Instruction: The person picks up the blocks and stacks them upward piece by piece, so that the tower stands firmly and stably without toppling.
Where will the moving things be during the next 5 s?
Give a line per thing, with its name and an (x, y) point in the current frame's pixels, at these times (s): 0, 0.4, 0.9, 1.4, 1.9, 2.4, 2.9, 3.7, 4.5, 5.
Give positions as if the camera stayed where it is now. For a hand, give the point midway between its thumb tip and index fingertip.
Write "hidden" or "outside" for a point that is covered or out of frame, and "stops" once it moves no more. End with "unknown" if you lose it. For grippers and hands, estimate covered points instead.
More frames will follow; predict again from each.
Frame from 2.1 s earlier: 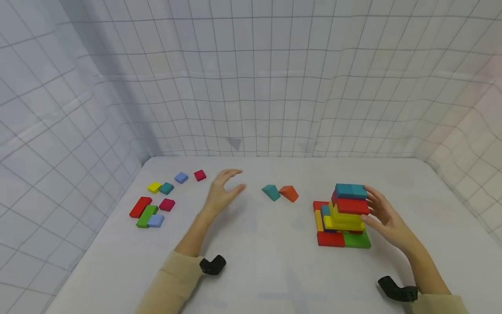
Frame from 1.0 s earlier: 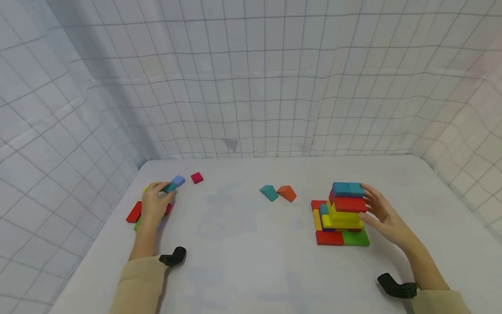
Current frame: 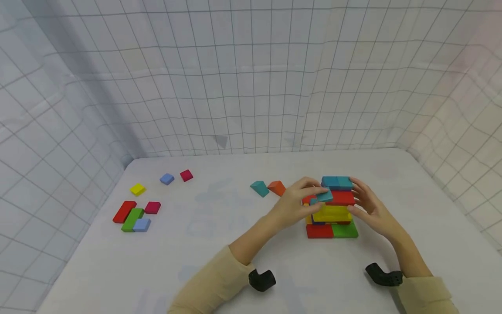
light blue square block: (167, 179) (167, 179) (167, 179) (167, 179) (167, 179) (167, 179) (169, 178) (273, 174) (351, 192) (351, 196)
left hand: (317, 199) (325, 200) (328, 197) (324, 193) (210, 167) (163, 176) (160, 178) (262, 177) (342, 197) (340, 200)

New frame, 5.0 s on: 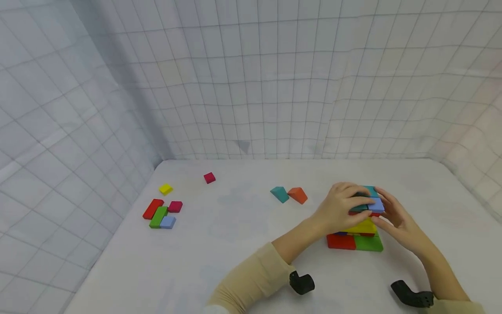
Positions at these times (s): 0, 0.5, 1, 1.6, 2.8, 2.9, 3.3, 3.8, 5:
magenta square block: (175, 207) (175, 207) (175, 207) (175, 207) (176, 206) (177, 206) (222, 186) (311, 181) (356, 187)
left hand: (364, 209) (359, 204) (350, 201) (278, 188) (170, 207) (172, 206) (215, 188) (304, 182) (335, 182)

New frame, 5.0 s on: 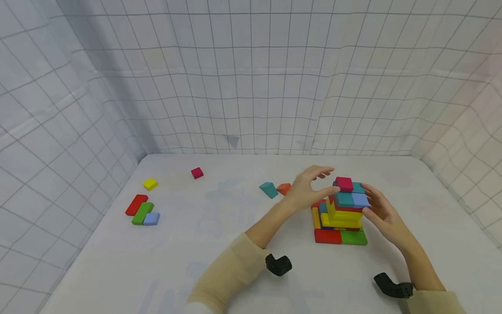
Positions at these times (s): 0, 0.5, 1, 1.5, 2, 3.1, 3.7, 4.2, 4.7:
magenta square block: (196, 173) (196, 173) (198, 174) (207, 169) (285, 156) (363, 183) (360, 185) stops
left hand: (325, 180) (218, 168) (194, 173) (203, 169) (278, 157) (355, 185) (350, 183) (338, 185) (338, 185)

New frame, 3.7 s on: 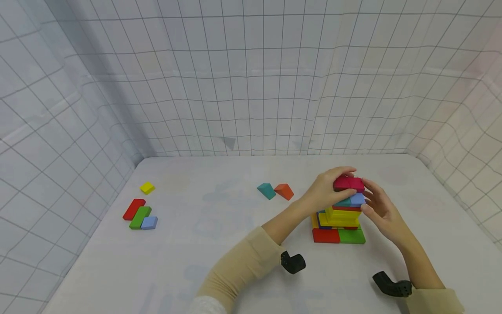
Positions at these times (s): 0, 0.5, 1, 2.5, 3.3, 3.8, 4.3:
light blue square block: (149, 222) (149, 222) (149, 222) (149, 221) (183, 202) (284, 188) (341, 196)
left hand: (346, 182) (335, 184) (334, 184) (147, 219) (178, 204) (278, 192) (335, 199)

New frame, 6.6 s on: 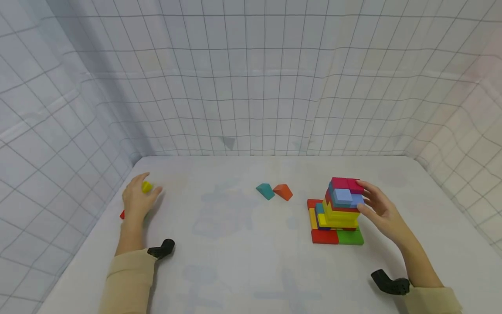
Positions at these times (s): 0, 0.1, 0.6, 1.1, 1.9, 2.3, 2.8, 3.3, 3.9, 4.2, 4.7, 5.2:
yellow square block: (147, 187) (147, 187) (147, 187) (150, 187) (223, 178) (299, 181) (354, 188) (362, 197) stops
left hand: (148, 180) (140, 182) (137, 186) (143, 188) (214, 181) (288, 184) (343, 194) (352, 201) (349, 202) (348, 199) (334, 191) (327, 190)

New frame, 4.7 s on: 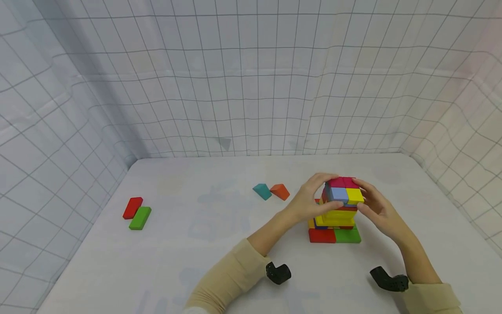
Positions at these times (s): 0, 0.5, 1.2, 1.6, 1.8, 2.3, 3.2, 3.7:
green rectangular block: (140, 218) (140, 218) (140, 218) (140, 218) (140, 218) (151, 214) (303, 174) (340, 177)
left hand: (331, 190) (324, 189) (173, 201) (140, 221) (135, 223) (138, 219) (285, 178) (322, 179)

